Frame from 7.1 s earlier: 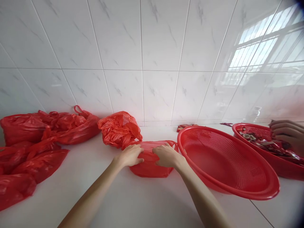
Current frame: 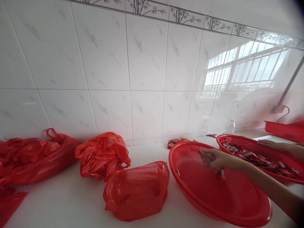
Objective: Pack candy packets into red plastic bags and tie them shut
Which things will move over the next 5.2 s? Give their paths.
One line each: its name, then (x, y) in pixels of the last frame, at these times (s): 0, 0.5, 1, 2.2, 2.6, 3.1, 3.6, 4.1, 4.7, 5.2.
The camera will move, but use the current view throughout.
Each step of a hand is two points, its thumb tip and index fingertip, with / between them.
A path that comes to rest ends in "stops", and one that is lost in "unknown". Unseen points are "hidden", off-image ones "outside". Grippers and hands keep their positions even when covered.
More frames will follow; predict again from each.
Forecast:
red plastic bag: (138, 191) (138, 191) (138, 191) (138, 191) (138, 191) (138, 191) (138, 191) (138, 191) (138, 191) (145, 189)
handful of dark red candy packets: (210, 161) (201, 152) (199, 154) (155, 159) (152, 166) (141, 174) (145, 172) (156, 161) (140, 189) (140, 189)
right hand: (210, 169)/(202, 162) (201, 158)/(191, 145) (198, 160)/(189, 146) (153, 165)/(151, 150) (153, 175)/(149, 167) (153, 171)/(147, 157) (144, 164)/(147, 157) (159, 162)/(152, 158) (148, 162)/(149, 154) (179, 152)/(179, 145)

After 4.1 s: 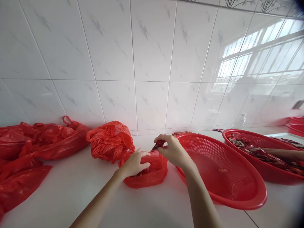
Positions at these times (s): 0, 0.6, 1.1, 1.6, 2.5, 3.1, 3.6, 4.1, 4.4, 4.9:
red plastic bag: (148, 172) (148, 172) (146, 171) (145, 172) (142, 175) (139, 163) (126, 175) hidden hidden (141, 175)
handful of dark red candy packets: (157, 148) (141, 169) (141, 169) (141, 169) (141, 169) hidden hidden hidden hidden hidden
left hand: (151, 163)/(152, 157) (139, 151)/(141, 146) (141, 174)/(143, 168) unknown
right hand: (160, 149)/(154, 145) (150, 148)/(151, 142) (179, 140)/(180, 134) (166, 153)/(163, 145) (160, 156)/(159, 156) (172, 132)/(169, 129) (168, 130)/(168, 126) (164, 133)/(164, 129) (156, 139)/(152, 129) unknown

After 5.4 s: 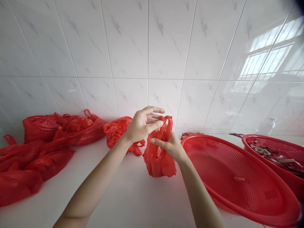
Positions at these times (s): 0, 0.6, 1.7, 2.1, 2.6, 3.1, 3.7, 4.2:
red plastic bag: (160, 154) (168, 153) (156, 149) (152, 146) (153, 152) (157, 156) (152, 159) (151, 157)
left hand: (163, 122)/(164, 113) (148, 153)/(151, 157) (151, 134)/(149, 139) (142, 128)/(140, 134) (139, 127)/(139, 130) (137, 127)/(139, 127) (132, 126)/(133, 130) (128, 121)/(130, 128)
right hand: (154, 136)/(154, 127) (177, 122)/(173, 125) (162, 138)/(166, 124) (165, 135)/(163, 128) (168, 130)/(165, 129) (178, 121)/(174, 131) (170, 124)/(168, 134) (175, 126)/(168, 128)

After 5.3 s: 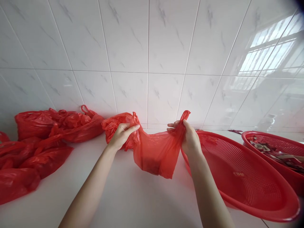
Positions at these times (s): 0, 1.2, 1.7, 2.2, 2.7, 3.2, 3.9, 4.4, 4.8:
red plastic bag: (157, 153) (152, 144) (153, 156) (153, 157) (154, 160) (156, 161) (149, 157) (149, 156) (149, 154)
left hand: (139, 126)/(134, 134) (132, 119)/(131, 124) (138, 123)/(138, 129) (148, 129)/(146, 135) (150, 134)/(149, 134) (154, 141)/(151, 147) (146, 133)/(151, 132) (141, 137)/(145, 134) (147, 141)/(151, 131)
right hand: (182, 120)/(176, 124) (172, 121)/(164, 129) (163, 126)/(165, 135) (153, 135)/(155, 141) (153, 151)/(155, 148) (157, 145)/(155, 142) (155, 136)/(150, 137) (161, 149)/(158, 155) (159, 135)/(158, 140)

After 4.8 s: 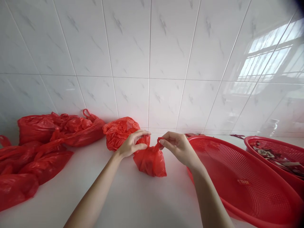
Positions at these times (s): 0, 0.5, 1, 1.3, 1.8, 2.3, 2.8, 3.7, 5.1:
red plastic bag: (150, 160) (149, 165) (143, 166) (147, 156) (152, 150) (151, 149) (156, 156) (152, 171) (147, 164)
left hand: (148, 146)/(152, 136) (153, 137)/(152, 144) (144, 130)/(146, 136) (148, 135)/(149, 131) (145, 135)/(145, 139) (143, 132)/(142, 137) (155, 143)/(152, 146) (156, 142)/(156, 141) (144, 134)/(142, 138)
right hand: (160, 141)/(160, 145) (147, 162)/(150, 136) (141, 164)/(141, 147) (149, 142)/(146, 146) (162, 134)/(159, 139) (164, 131)/(163, 139) (167, 130)/(162, 137) (152, 147)/(153, 156) (143, 165)/(143, 160)

